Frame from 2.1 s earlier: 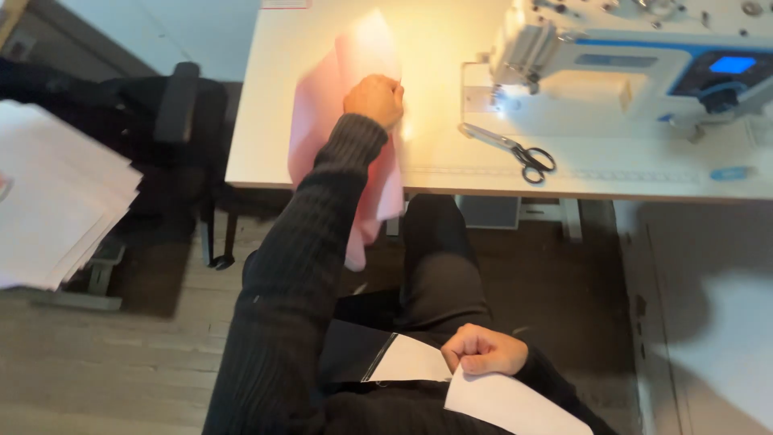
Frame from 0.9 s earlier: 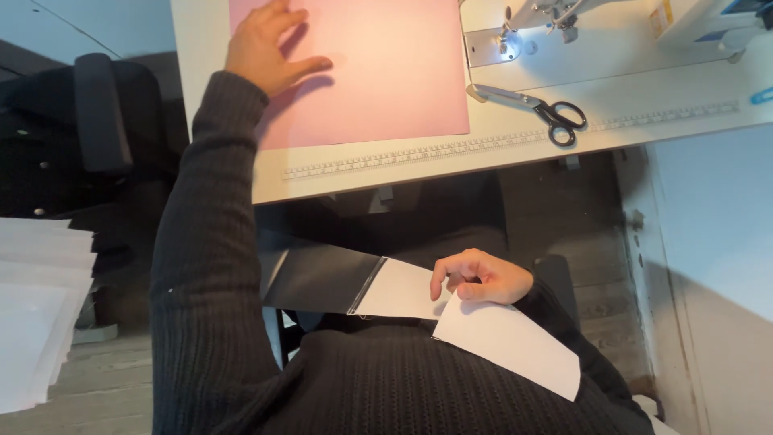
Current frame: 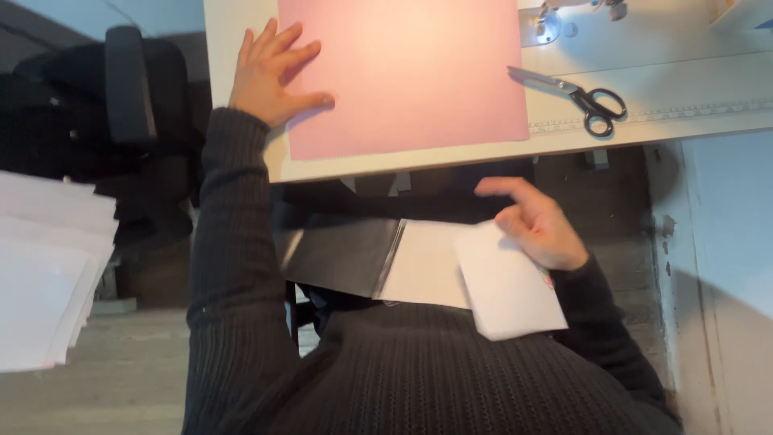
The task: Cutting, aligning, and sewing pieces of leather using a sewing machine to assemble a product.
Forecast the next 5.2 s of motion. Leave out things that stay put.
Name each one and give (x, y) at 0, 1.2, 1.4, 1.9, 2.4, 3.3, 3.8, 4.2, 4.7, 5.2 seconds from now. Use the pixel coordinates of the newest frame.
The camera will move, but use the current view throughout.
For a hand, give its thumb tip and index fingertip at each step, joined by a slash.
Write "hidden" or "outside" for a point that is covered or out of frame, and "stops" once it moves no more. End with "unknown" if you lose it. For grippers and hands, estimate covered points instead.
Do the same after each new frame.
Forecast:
pink fabric sheet: (402, 58) (422, 52) (422, 50) (403, 56) (406, 56) (340, 47) (328, 47) stops
black and white leather strip: (320, 254) (339, 234) (340, 233) (339, 224) (343, 225) (345, 222) (417, 201) (466, 216) (449, 212) (384, 245)
left hand: (332, 101)/(316, 43) (343, 84)/(320, 37) (342, 85)/(319, 34) (327, 79)/(303, 16) (329, 77)/(301, 14) (268, 93)/(236, 34) (412, 228)/(404, 175) (350, 232)/(333, 184) (274, 183)/(275, 186) (155, 287)/(150, 263)
right hand: (495, 219)/(483, 196) (513, 155)/(544, 103) (517, 153)/(545, 103) (494, 227)/(490, 190) (490, 231)/(486, 201) (544, 123)/(546, 96) (684, 78)/(680, 58) unknown

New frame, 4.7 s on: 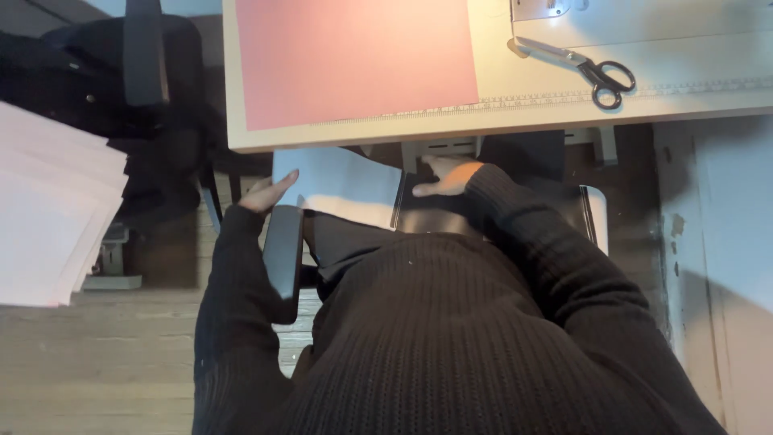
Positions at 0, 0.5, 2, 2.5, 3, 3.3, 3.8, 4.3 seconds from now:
black and white leather strip: (465, 211) (411, 237) (385, 222) (425, 166) (341, 95) (391, 96) (398, 95) (392, 98)
left hand: (292, 178)/(291, 182) (179, 274)/(175, 251) unknown
right hand: (416, 196)/(424, 162) (443, 230)/(428, 225) (413, 256)/(409, 249) (528, 186)/(526, 177) (432, 63)/(443, 59) (491, 65)/(500, 54) (492, 60)/(492, 41) (539, 71)/(541, 55)

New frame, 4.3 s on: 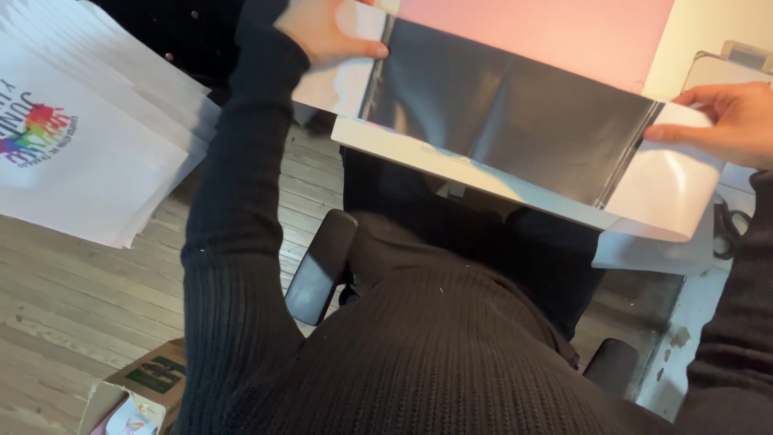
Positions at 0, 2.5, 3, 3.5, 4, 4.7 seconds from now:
black and white leather strip: (493, 109) (495, 97) (493, 106) (493, 105) (446, 106) (445, 109)
right hand: (654, 140)/(660, 124) (635, 120)/(664, 87) (628, 128)/(659, 97) (626, 128)/(663, 97) (573, 120)/(594, 86) (573, 121)/(583, 126)

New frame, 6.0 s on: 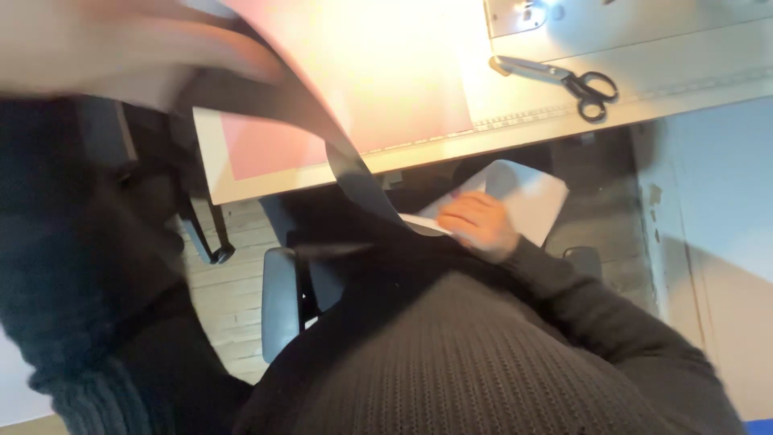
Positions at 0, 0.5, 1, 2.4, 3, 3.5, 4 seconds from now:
black and white leather strip: (350, 169) (407, 196) (405, 186) (407, 159) (399, 149) (393, 141) (387, 125)
left hand: (301, 91)/(248, 44) (442, 99)/(432, 34) (371, 92)/(340, 19) (395, 32)/outside (391, 39)/outside (395, 37)/outside outside
right hand: (451, 231)/(441, 219) (432, 189)/(423, 185) (434, 181)/(427, 188) (441, 171)/(461, 202) (411, 200)/(434, 141) (412, 195)/(430, 142) (403, 189)/(421, 136)

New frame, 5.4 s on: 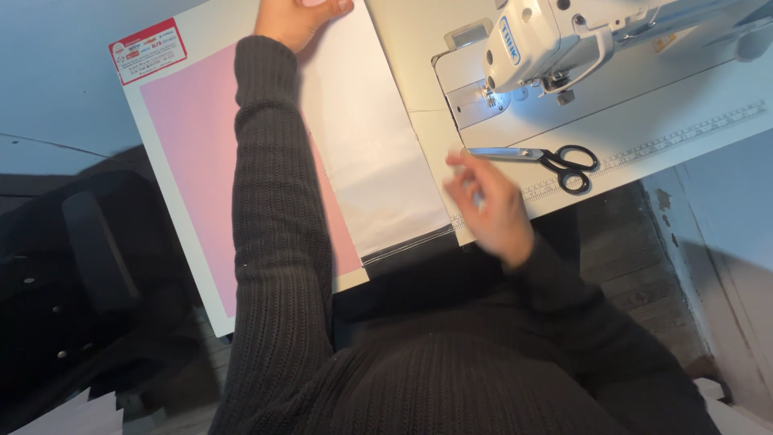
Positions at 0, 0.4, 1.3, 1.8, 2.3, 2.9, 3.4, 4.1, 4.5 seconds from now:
pink fabric sheet: (230, 157) (224, 153) (237, 155) (276, 248) (341, 337) (396, 307) (402, 310) (429, 320) (427, 322)
black and white leather strip: (399, 217) (398, 211) (400, 218) (419, 276) (415, 333) (471, 308) (482, 321) (499, 319) (495, 319)
black-handled scissors: (543, 157) (543, 157) (543, 157) (543, 157) (543, 157) (543, 157) (543, 157) (581, 171) (680, 113)
left hand: (348, 5)/outside (346, 1)/outside (371, 11)/(352, 5) (388, 112)/(372, 106) (357, 196)/(340, 194) (467, 188)/(464, 156) (477, 187)/(461, 179) (508, 193)/(482, 177) (500, 196)/(475, 188)
right hand: (445, 190)/(451, 157) (414, 157)/(420, 167) (420, 162)/(425, 178) (454, 248)/(452, 253) (444, 313)/(440, 310) (514, 320)/(513, 325) (522, 328)/(522, 335) (611, 207)/(642, 179) (659, 146)/(677, 126)

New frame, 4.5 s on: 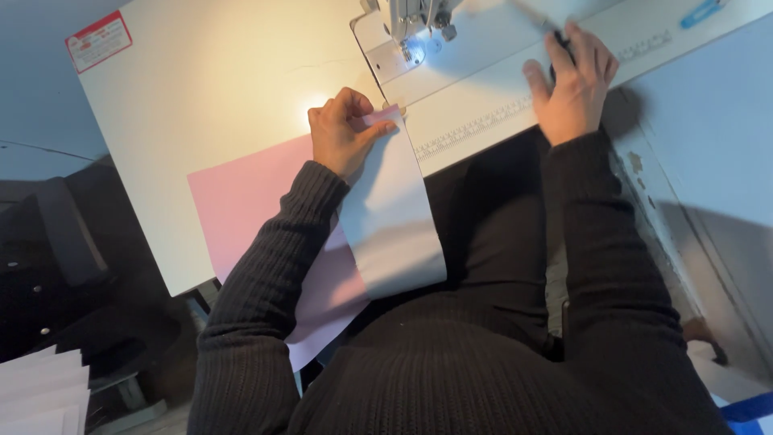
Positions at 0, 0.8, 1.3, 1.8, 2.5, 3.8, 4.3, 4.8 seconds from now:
pink fabric sheet: (329, 242) (329, 235) (336, 225) (338, 239) (341, 237) (326, 220) (326, 222) (324, 216)
black and white leather strip: (396, 242) (402, 252) (403, 241) (401, 230) (406, 229) (404, 218) stops
black-handled scissors: (552, 36) (563, 52) stops
left hand: (393, 125)/(367, 117) (391, 115)/(364, 109) (393, 106)/(361, 107) (392, 105)/(361, 100) (396, 90)/(358, 96) (390, 82)/(356, 90) stops
right hand: (536, 70)/(546, 48) (449, 277)/(436, 278) (456, 284)/(443, 290) (463, 286)/(460, 296) (465, 274)/(457, 282) (464, 265)/(453, 270) (469, 261)/(460, 268) (462, 258)/(454, 265)

